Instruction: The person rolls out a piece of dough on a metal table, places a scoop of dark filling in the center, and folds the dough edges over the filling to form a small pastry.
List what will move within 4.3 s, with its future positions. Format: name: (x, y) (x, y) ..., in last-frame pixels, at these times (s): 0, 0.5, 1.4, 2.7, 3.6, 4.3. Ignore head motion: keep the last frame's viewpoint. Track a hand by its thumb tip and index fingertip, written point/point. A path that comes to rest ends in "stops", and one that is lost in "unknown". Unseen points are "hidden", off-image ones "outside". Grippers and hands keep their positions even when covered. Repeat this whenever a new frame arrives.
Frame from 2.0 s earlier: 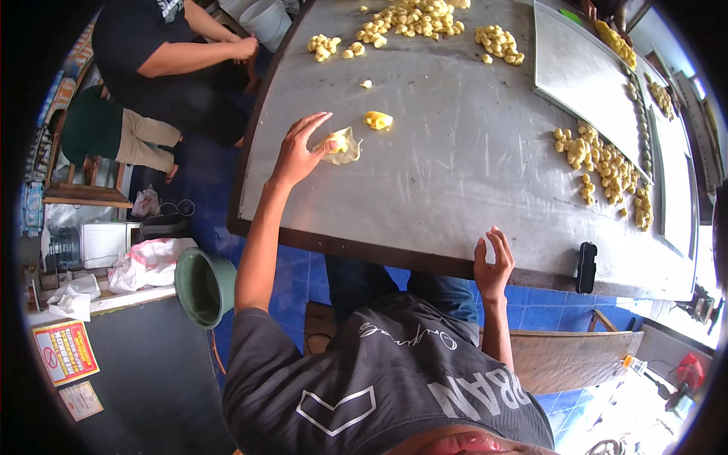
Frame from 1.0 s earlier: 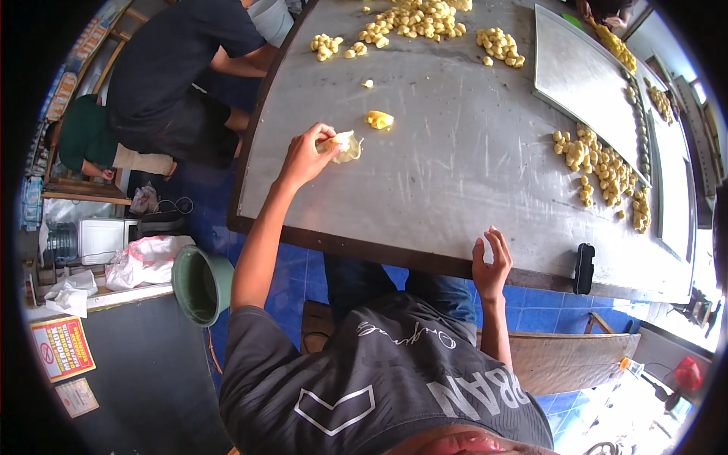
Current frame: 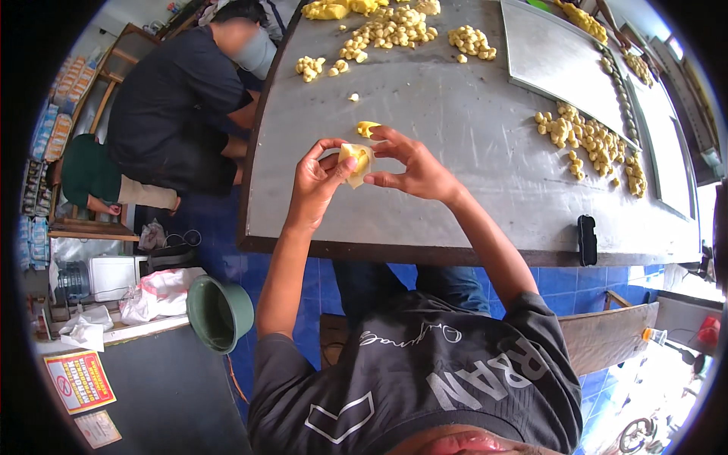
pale dough wrapper with filling: (355, 164) (358, 160) (371, 151) (375, 153) (397, 153) (389, 165)
left hand: (353, 160)/(348, 146) (359, 162)/(351, 147) (343, 157)/(363, 146) (375, 160)/(366, 141) (385, 183)/(357, 137) (382, 171)/(392, 157)
right hand: (367, 181)/(368, 133) (381, 165)/(372, 153) (356, 194)/(361, 158) (386, 170)/(379, 158) (413, 155)/(394, 150) (390, 182)/(405, 144)

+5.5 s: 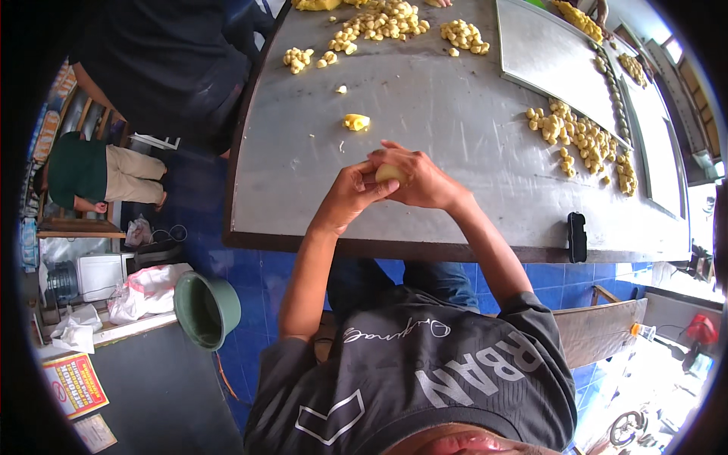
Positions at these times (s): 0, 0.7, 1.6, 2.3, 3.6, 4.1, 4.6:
pale dough wrapper with filling: (389, 174) (390, 180) (401, 172) (396, 167) (396, 173) (399, 183) (405, 185)
left hand: (395, 181)/(399, 170) (396, 187)/(402, 179) (400, 180)/(409, 173) (396, 176)/(405, 171) (398, 184)/(406, 178) stops
right hand: (379, 202)/(366, 161) (381, 207)/(366, 162) (385, 195)/(381, 155) (382, 194)/(381, 149) (387, 194)/(381, 156) (389, 204)/(380, 167) (390, 204)/(383, 178)

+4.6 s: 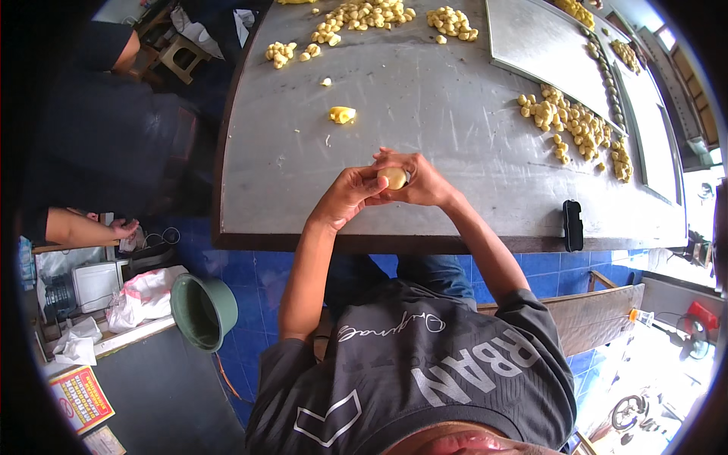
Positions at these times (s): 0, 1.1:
pale dough wrapper with filling: (392, 179) (407, 177)
left hand: (383, 179)/(395, 176) (399, 177)/(413, 175)
right hand: (379, 198)/(370, 172) (396, 196)/(391, 169)

